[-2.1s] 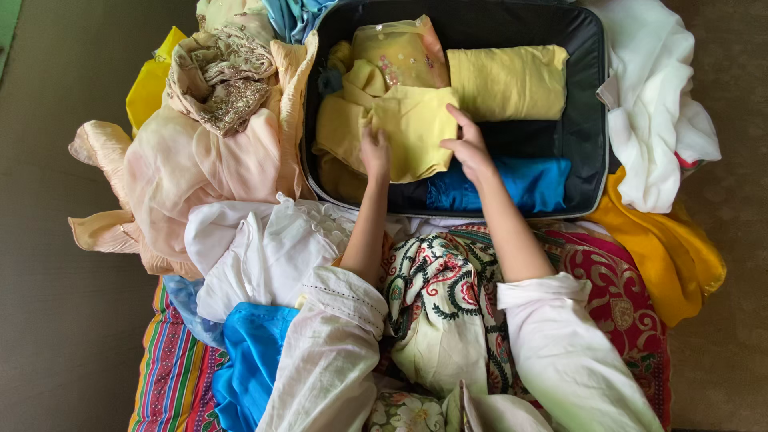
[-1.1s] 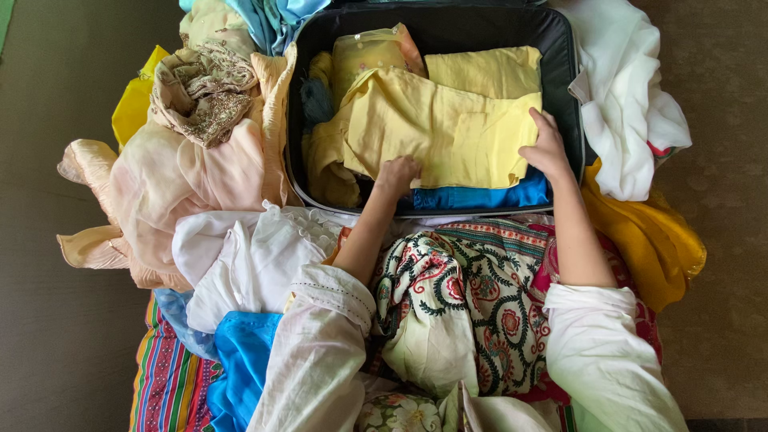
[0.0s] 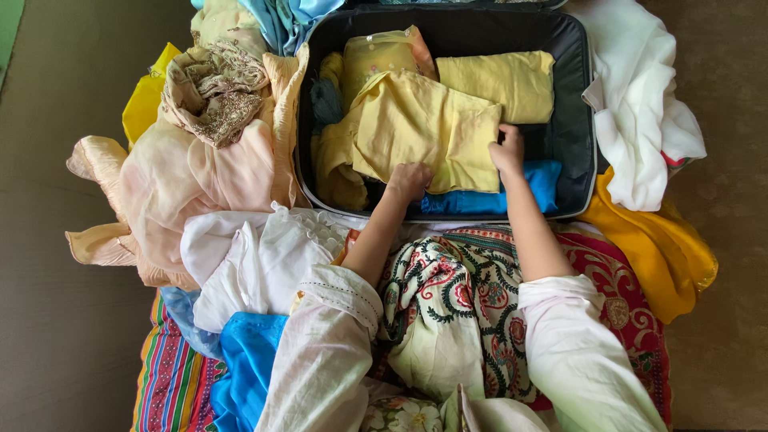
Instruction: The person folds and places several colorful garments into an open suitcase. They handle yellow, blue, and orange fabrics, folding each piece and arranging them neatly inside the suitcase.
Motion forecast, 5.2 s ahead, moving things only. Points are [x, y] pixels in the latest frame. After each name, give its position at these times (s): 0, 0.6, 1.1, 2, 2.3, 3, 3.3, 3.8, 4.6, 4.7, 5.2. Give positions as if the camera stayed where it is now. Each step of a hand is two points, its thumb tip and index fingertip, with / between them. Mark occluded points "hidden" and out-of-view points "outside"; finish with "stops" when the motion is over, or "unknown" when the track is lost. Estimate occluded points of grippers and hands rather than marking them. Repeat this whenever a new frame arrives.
pale yellow garment: [410, 132] [412, 129] [437, 136] [413, 142] [414, 143] [416, 141] [443, 128] [442, 102] [442, 115] [445, 117] [434, 120]
left hand: [420, 184]/[425, 183] [421, 176]/[420, 172] [476, 185]/[478, 177] [457, 162]/[456, 159] [454, 179]/[443, 154] [423, 203]/[416, 164] [383, 151]/[384, 141] [332, 74]/[331, 84] [356, 171]/[339, 137] [359, 179]/[340, 147] [361, 144]/[348, 148]
right hand: [492, 140]/[501, 121] [490, 155]/[483, 130] [537, 140]/[537, 114] [483, 145]/[485, 132] [484, 157]/[482, 148] [473, 167]/[473, 133] [517, 142]/[517, 103] [577, 99]/[580, 61] [536, 150]/[551, 113] [541, 149]/[558, 110] [514, 150]/[528, 108]

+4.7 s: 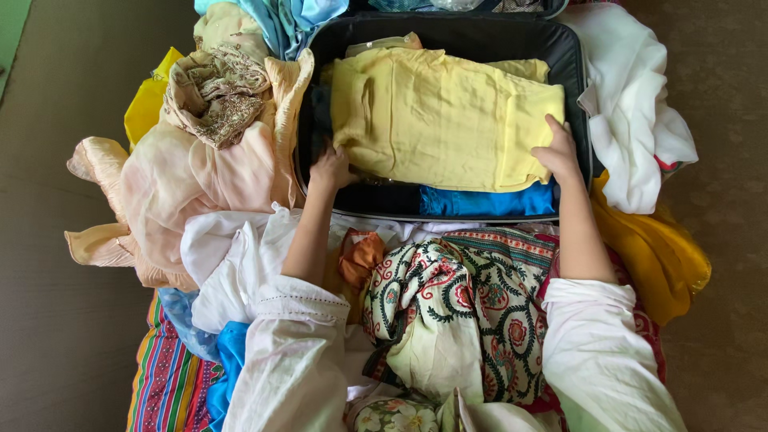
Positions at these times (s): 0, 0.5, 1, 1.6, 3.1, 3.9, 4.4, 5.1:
pale yellow garment: [442, 120] [430, 123] [426, 119] [406, 120] [388, 108] [389, 110] [393, 110] [380, 116]
left hand: [357, 180]/[339, 149] [360, 145]/[347, 150] [369, 144]/[366, 134] [352, 153]/[344, 135] [400, 122]/[402, 126] [393, 130]/[387, 110] [404, 124]/[409, 123] [371, 128]/[356, 120]
right hand: [534, 151]/[550, 114] [508, 151]/[521, 111] [498, 153]/[509, 117] [438, 163]/[445, 126] [404, 138]/[405, 124] [424, 145]/[428, 141] [430, 125]/[434, 109] [401, 144]/[410, 133]

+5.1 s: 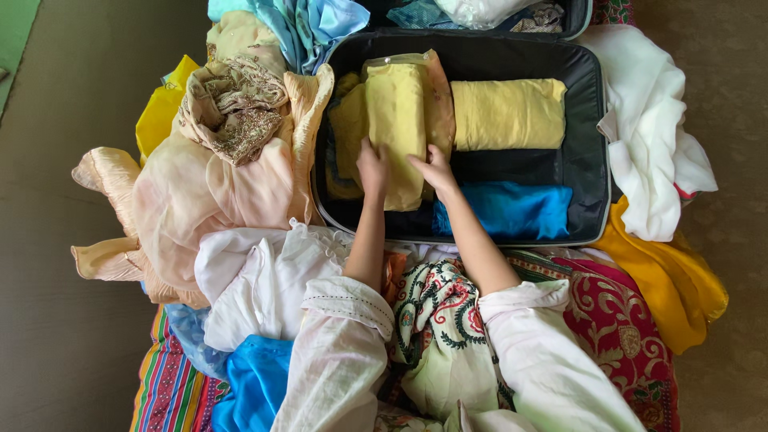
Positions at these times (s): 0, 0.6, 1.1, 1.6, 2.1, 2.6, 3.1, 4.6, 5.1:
pale yellow garment: [391, 130] [365, 136] [423, 139] [484, 139] [518, 82] [518, 93] [523, 80] [503, 105] [503, 105]
left hand: [382, 143]/[367, 134] [352, 121]/[357, 118] [396, 112]/[406, 115] [446, 115]/[459, 115] [477, 88]/[484, 85] [463, 109]/[456, 112] [498, 103]/[494, 68] [418, 188]/[424, 164] [433, 195]/[427, 181]
right hand: [412, 159]/[420, 147] [388, 142]/[388, 121] [441, 154]/[439, 137] [510, 138]/[493, 138] [566, 98]/[563, 94] [565, 99]/[582, 79] [510, 98]/[538, 70] [456, 219]/[463, 182] [463, 203]/[467, 183]

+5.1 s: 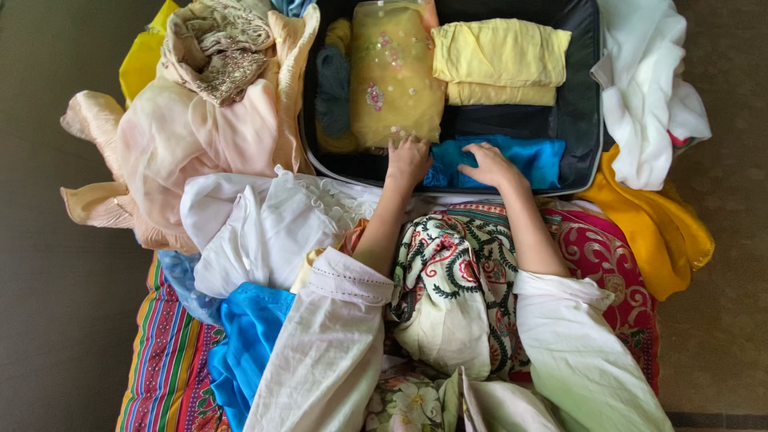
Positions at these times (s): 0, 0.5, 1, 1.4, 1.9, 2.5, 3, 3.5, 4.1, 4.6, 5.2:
large blue satin garment: [248, 348] [248, 348] [248, 348] [264, 362] [362, 270] [400, 196] [456, 159] [453, 131] [476, 104] [446, 126] [440, 133]
left hand: [429, 159]/[424, 145] [421, 210]/[413, 186] [269, 349]/[220, 319] [270, 336]/[264, 342] [387, 242]/[373, 242] [543, 166]/[535, 148] [415, 208]/[405, 177] [372, 126]/[369, 127] [411, 80]/[418, 52] [397, 124]/[400, 79] [436, 128]/[446, 111]
right hand: [460, 168]/[465, 148] [459, 165]/[464, 147] [457, 166]/[461, 149] [457, 164]/[461, 147] [457, 153]/[457, 137] [507, 150]/[506, 134] [561, 132]/[543, 125] [567, 130]/[547, 118] [561, 120]/[538, 112] [497, 138]/[497, 135] [498, 117]/[492, 137]

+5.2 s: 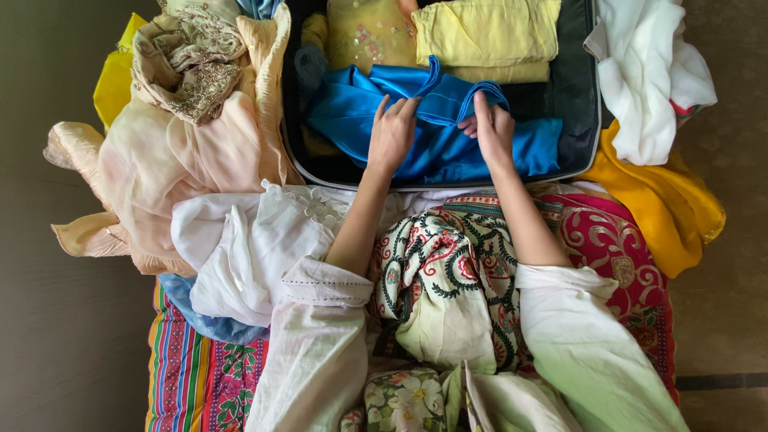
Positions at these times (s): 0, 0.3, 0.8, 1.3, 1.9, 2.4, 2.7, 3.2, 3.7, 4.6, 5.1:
large blue satin garment: [420, 118] [411, 107] [417, 121] [436, 120] [445, 123] [434, 124] [434, 124] [433, 122] [447, 120] [442, 122] [436, 119]
left hand: [411, 116]/[420, 96] [416, 121]/[421, 98] [412, 120]/[406, 104] [377, 117]/[376, 87] [363, 98]/[361, 98] [316, 104]/[314, 95] [319, 102]/[320, 99] [368, 90]/[355, 95] [333, 108]/[324, 102] [303, 93]/[295, 81] [279, 92]/[278, 86]
right hand: [477, 96]/[473, 117] [431, 140]/[446, 111] [477, 125]/[472, 113] [553, 93]/[558, 70] [562, 88]/[564, 82] [543, 81]/[551, 74] [538, 85]/[548, 72] [525, 92]/[538, 68] [569, 82]/[585, 80] [580, 84]/[591, 80] [572, 80]/[573, 75]

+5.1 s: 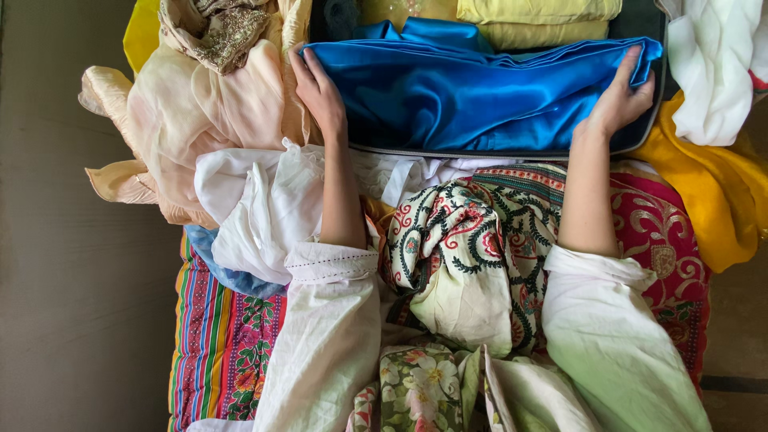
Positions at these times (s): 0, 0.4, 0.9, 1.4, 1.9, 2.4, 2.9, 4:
large blue satin garment: [474, 90] [478, 49] [480, 59] [485, 55] [476, 61] [438, 76] [429, 71] [459, 72]
left hand: [307, 52]/[307, 45] outside outside outside [305, 1]/outside [432, 67]/[429, 65] [452, 82]/[446, 76] [461, 96]/[449, 61]
right hand: [637, 51]/[638, 46] outside [656, 13]/[658, 19] outside [636, 1]/outside [468, 68]/[478, 66] [464, 84]/[467, 83] [504, 20]/[508, 11]

